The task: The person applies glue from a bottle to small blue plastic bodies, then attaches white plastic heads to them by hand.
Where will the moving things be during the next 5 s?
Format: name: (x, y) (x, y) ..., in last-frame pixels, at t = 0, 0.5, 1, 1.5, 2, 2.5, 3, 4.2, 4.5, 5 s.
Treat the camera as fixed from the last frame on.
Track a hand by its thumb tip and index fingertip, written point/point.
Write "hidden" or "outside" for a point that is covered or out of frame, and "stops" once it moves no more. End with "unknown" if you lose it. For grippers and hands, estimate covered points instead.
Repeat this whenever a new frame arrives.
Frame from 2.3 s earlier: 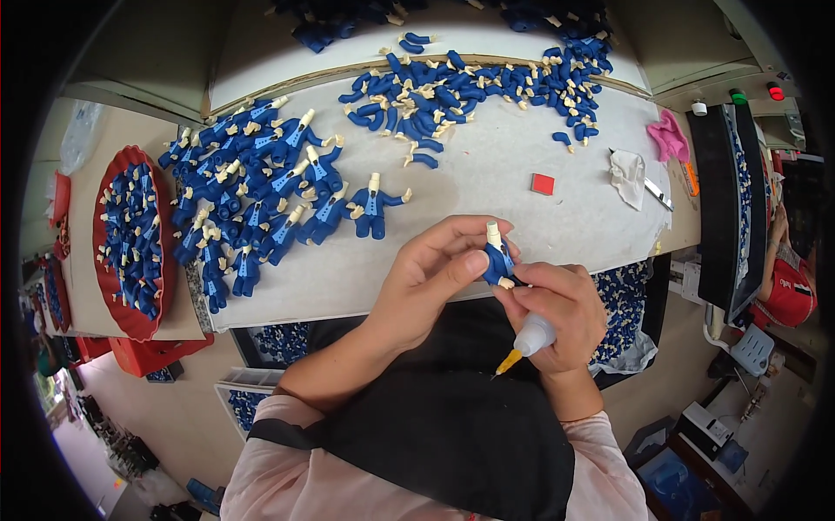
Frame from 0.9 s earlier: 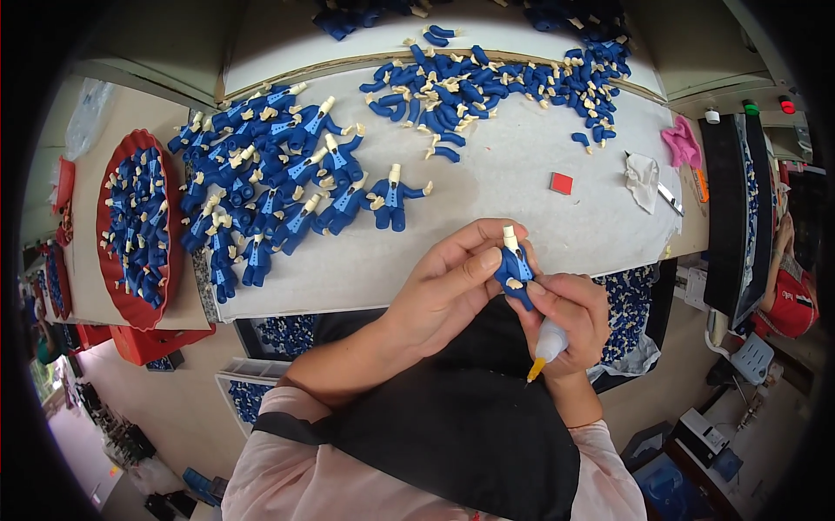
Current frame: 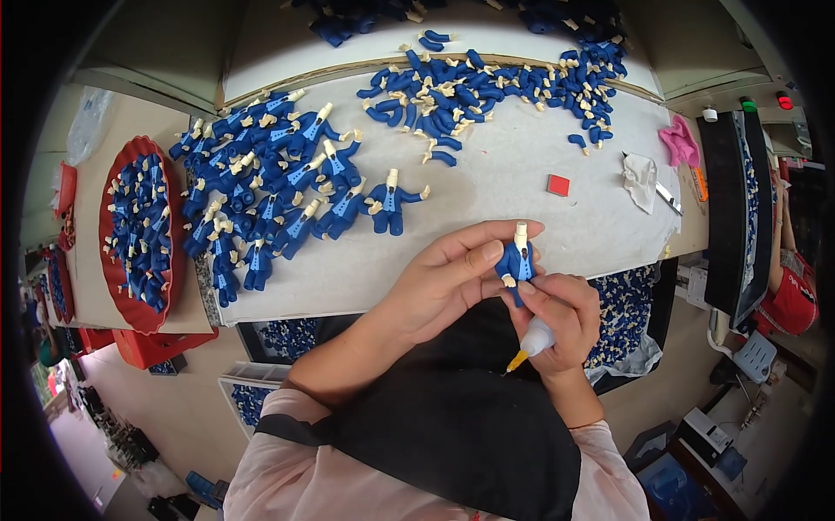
blue toy figure body: (518, 263) (513, 256) (512, 268) (511, 271) (511, 270) (511, 269) (504, 264) (501, 260) (501, 259) (482, 246)
glue bottle with yellow nozzle: (536, 339) (583, 301) (620, 319) (580, 337) (577, 338) (576, 333) (569, 334) (568, 331) (569, 328) (624, 197)
left hand: (494, 244)/(531, 226) (489, 236)/(518, 215) (502, 257)/(530, 231) (500, 258)/(527, 232) (501, 256)/(526, 230) (503, 258)/(528, 232) (501, 258)/(513, 224) (502, 257)/(509, 224) (502, 255)/(510, 223) (466, 240)/(483, 207)
right hand: (504, 292)/(523, 286) (553, 306)/(602, 281) (598, 343)/(639, 304) (535, 353)/(596, 328) (530, 354)/(592, 331) (532, 348)/(593, 326) (529, 341)/(584, 326) (527, 341)/(586, 324) (528, 342)/(587, 318) (603, 196)/(626, 180)

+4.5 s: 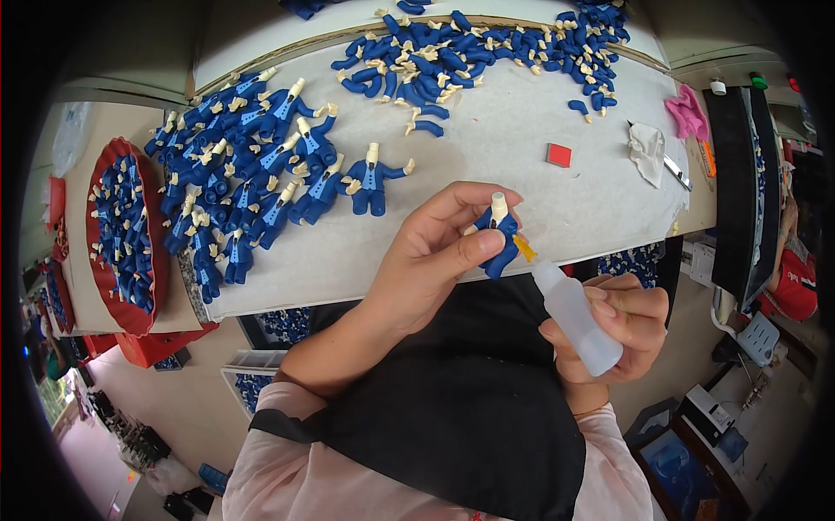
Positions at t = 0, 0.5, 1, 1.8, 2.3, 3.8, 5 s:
blue toy figure body: (497, 238) (475, 225) (445, 247) (519, 247) stops
glue bottle with yellow nozzle: (574, 318) (633, 170) (457, 133) (623, 255) (602, 279) (574, 295) (575, 277)
blue toy arm piece: (427, 126) (427, 126) (479, 162) (571, 239) (551, 249) (531, 255) (540, 249)
left hand: (498, 234)/(507, 197) (456, 218)/(475, 180) (424, 242)/(451, 198) (511, 246)/(518, 213) (517, 254)/(518, 215) (510, 258)/(516, 223) (506, 254)/(509, 231)
right hand: (528, 332)/(595, 307) (609, 168)/(635, 151) (449, 137)/(445, 118) (562, 248)/(579, 230) (544, 259)/(567, 243) (535, 264)/(544, 253) (538, 266)/(544, 242)

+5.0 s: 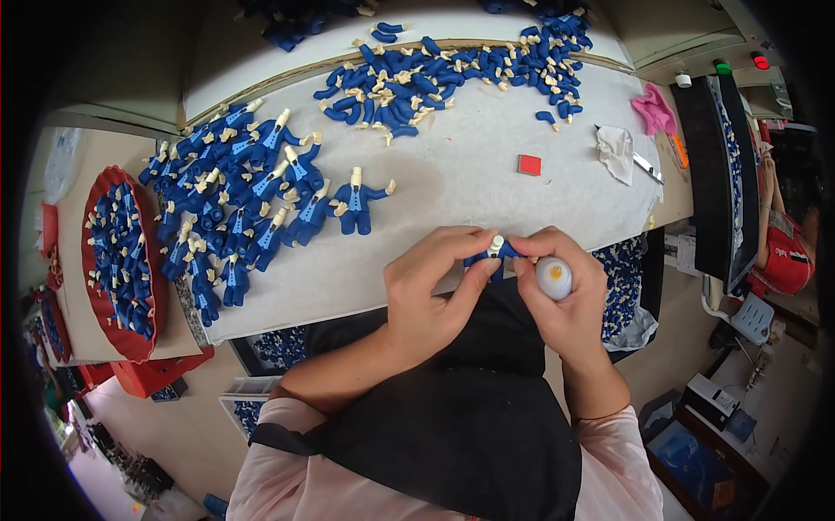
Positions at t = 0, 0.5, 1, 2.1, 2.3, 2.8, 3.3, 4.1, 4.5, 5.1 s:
blue toy figure body: (493, 257) (486, 247) (476, 239) (505, 253) (507, 257) (502, 241) (382, 198) hidden hidden hidden
glue bottle with yellow nozzle: (553, 277) (543, 255) (537, 245) (569, 286) (566, 285) (562, 256) (585, 240) (645, 205) (635, 183) (643, 198)
blue toy arm piece: (515, 254) (506, 243) (499, 233) (530, 260) (531, 259) (523, 238) (405, 215) hidden hidden hidden
pink cloth: (654, 111) (654, 111) (654, 111) (654, 111) (654, 111) (654, 111) (654, 111) (650, 114) (681, 139) (689, 150)
left hand: (486, 262)/(486, 240) (481, 251)/(480, 226) (477, 245)/(473, 218) (496, 263)/(497, 237) (497, 262)/(500, 239) (495, 247)/(504, 216) (376, 217)/(407, 197) (632, 102)/(619, 90) (654, 135)/(644, 139) (661, 146)/(652, 150)
right hand: (517, 270)/(520, 248) (514, 253)/(506, 241) (510, 243)/(504, 230) (521, 275)/(539, 247) (523, 276)/(536, 252) (520, 246)/(527, 234) (582, 241)/(572, 201) (654, 197)/(651, 167) (646, 172)/(637, 148) (657, 187)/(646, 159)

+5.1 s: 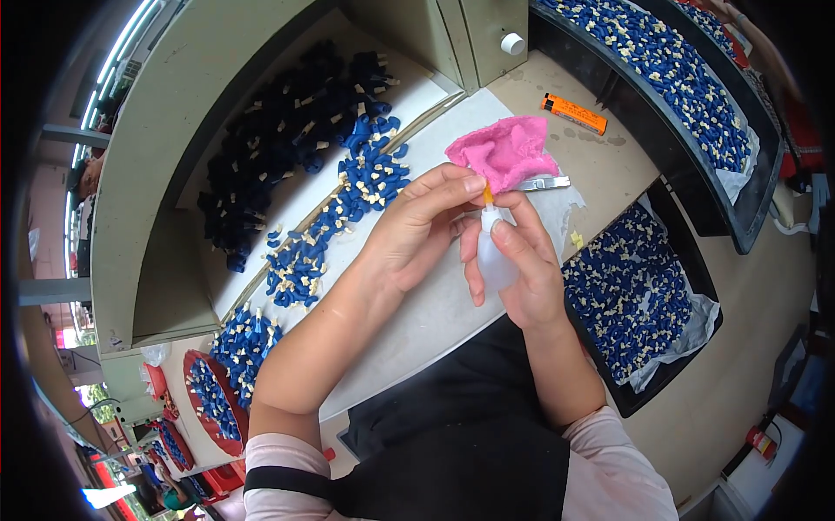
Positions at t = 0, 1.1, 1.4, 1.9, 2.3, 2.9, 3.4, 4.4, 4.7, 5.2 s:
glue bottle with yellow nozzle: (494, 249) (519, 269) (519, 271) (506, 266) (500, 264) (513, 278) (507, 279) (510, 269) (527, 268) (444, 287)
pink cloth: (504, 152) (516, 162) (521, 173) (523, 178) (521, 173) (522, 170) (506, 181) (519, 91) (516, 113) (516, 113)
left hand: (476, 179)/(479, 186) (486, 174)/(489, 169) (490, 202)/(500, 201) (493, 204)/(498, 205) (494, 195)/(494, 194) (494, 186)/(500, 187) (482, 208)/(483, 202) (502, 104)/(499, 103) (470, 125)/(468, 116) (458, 307)/(440, 257)
right hand: (501, 226)/(483, 200) (533, 226)/(497, 225) (535, 224)/(493, 223) (519, 227)/(491, 221) (513, 225)/(489, 217) (526, 239)/(497, 232) (520, 241)/(491, 234) (518, 264)/(504, 245) (521, 271)/(517, 248) (492, 253)/(492, 221)

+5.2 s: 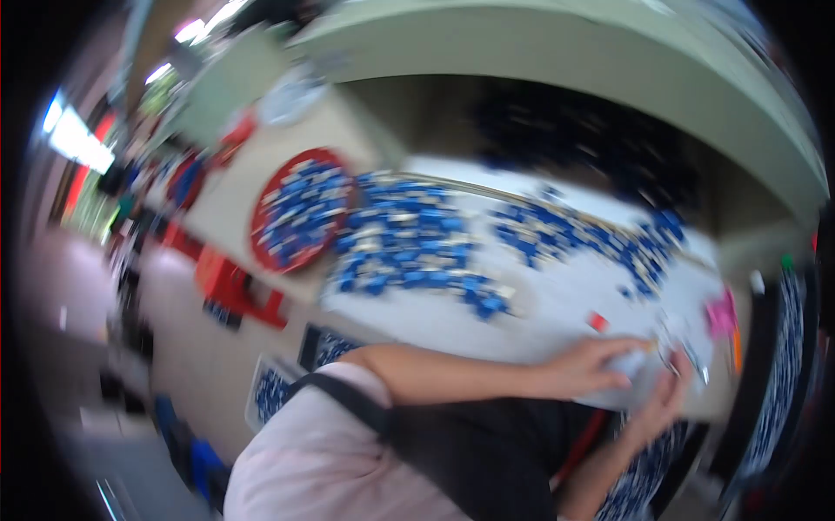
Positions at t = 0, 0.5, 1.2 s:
glue bottle with yellow nozzle: (624, 363) (588, 365) (539, 398)
silver utility knife: (689, 361) (659, 378) (604, 403)
left hand: (618, 382)/(641, 346) (604, 360)/(620, 347) (568, 378)/(576, 391)
right hand: (657, 373)/(671, 356) (721, 351)/(726, 325) (604, 421)/(596, 392)

